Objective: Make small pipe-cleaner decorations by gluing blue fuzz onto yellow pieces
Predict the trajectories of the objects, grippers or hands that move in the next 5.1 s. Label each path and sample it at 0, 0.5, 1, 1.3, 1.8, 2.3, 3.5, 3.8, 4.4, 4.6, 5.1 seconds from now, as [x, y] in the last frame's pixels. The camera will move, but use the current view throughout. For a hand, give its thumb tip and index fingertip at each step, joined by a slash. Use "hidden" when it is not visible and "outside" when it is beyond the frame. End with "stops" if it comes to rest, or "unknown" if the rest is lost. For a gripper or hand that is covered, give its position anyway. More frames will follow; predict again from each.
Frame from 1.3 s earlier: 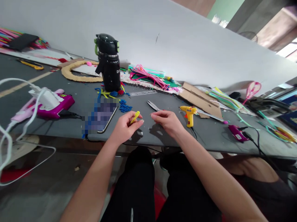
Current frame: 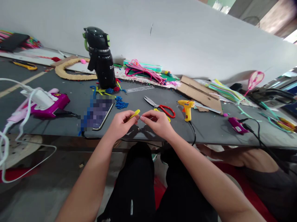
yellow pipe-cleaner piece: [135, 113] [137, 115] [136, 117] [137, 116] [140, 115] [141, 116] [142, 117] stops
right hand: [141, 118]/[140, 119] [140, 119]/[142, 120] [138, 121]/[140, 121] [141, 119]/[142, 120] [145, 120]/[147, 119] [145, 119]/[146, 118] [145, 119]/[143, 115] [146, 118]/[144, 115] [147, 116]/[147, 117] [145, 117]/[147, 117] [146, 118]/[148, 121]

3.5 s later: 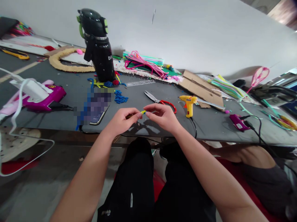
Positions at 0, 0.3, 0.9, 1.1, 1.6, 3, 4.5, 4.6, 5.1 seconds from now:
yellow pipe-cleaner piece: [142, 112] [143, 112] [143, 112] [143, 113] [143, 115] [142, 115] [135, 107] stops
bit of blue fuzz: [144, 112] [144, 112] [145, 112] [145, 113] [145, 115] [145, 116] [138, 105] stops
left hand: [142, 115]/[140, 121] [143, 115]/[140, 121] [143, 115]/[141, 120] [143, 115]/[141, 120] [142, 116]/[141, 121] [142, 116]/[140, 123] [140, 111]/[137, 114] stops
right hand: [146, 114]/[144, 110] [147, 113]/[144, 110] [147, 111]/[148, 112] [146, 112]/[148, 113] [147, 113]/[148, 116] [128, 100]/[126, 100] [141, 110]/[141, 111] [141, 110]/[141, 113] [144, 103]/[146, 113]

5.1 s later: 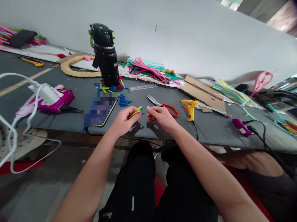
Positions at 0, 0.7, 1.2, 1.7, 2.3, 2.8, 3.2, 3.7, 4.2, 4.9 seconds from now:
yellow pipe-cleaner piece: [138, 110] [137, 110] [138, 110] [141, 111] [145, 116] stops
bit of blue fuzz: [141, 109] [140, 108] [140, 108] [143, 109] [147, 115] [147, 117] [147, 118] [147, 119] [147, 120] [146, 117]
bit of blue fuzz: hidden hidden hidden [151, 111] [149, 114] [148, 116] [149, 117] [149, 118] [149, 119] [148, 116]
left hand: [142, 114]/[139, 117] [141, 113]/[139, 117] [142, 113]/[139, 117] [142, 113]/[142, 116] [145, 117]/[144, 121] [145, 118]/[144, 123] stops
right hand: [147, 107]/[148, 116] [148, 109]/[149, 115] [143, 114]/[143, 115] [152, 110]/[153, 112] [151, 113]/[151, 115] [150, 115]/[150, 117] [150, 117]/[150, 119] [150, 118]/[150, 119] [151, 120]/[151, 121] [152, 117]/[149, 118]

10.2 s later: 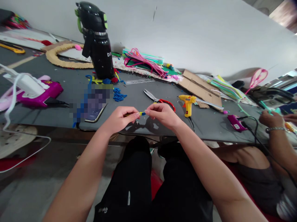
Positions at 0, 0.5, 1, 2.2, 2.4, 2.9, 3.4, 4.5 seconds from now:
yellow pipe-cleaner piece: [141, 114] [141, 110] stops
yellow hot glue gun: [188, 102] [188, 102] hidden [165, 113] stops
bit of blue fuzz: [143, 114] [143, 111] [143, 108] stops
bit of blue fuzz: [144, 113] [144, 110] stops
left hand: [140, 114]/[139, 120] [141, 113]/[140, 116] stops
right hand: [146, 112]/[146, 114] [165, 117]/[167, 122] unknown

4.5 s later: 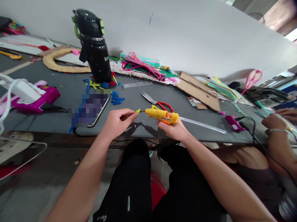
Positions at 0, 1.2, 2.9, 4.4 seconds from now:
yellow hot glue gun: [163, 116] [163, 115] [186, 105] [186, 105]
right hand: [159, 125]/[161, 126] [159, 124]/[161, 126] [186, 123]/[192, 125] [117, 93]/[115, 95]

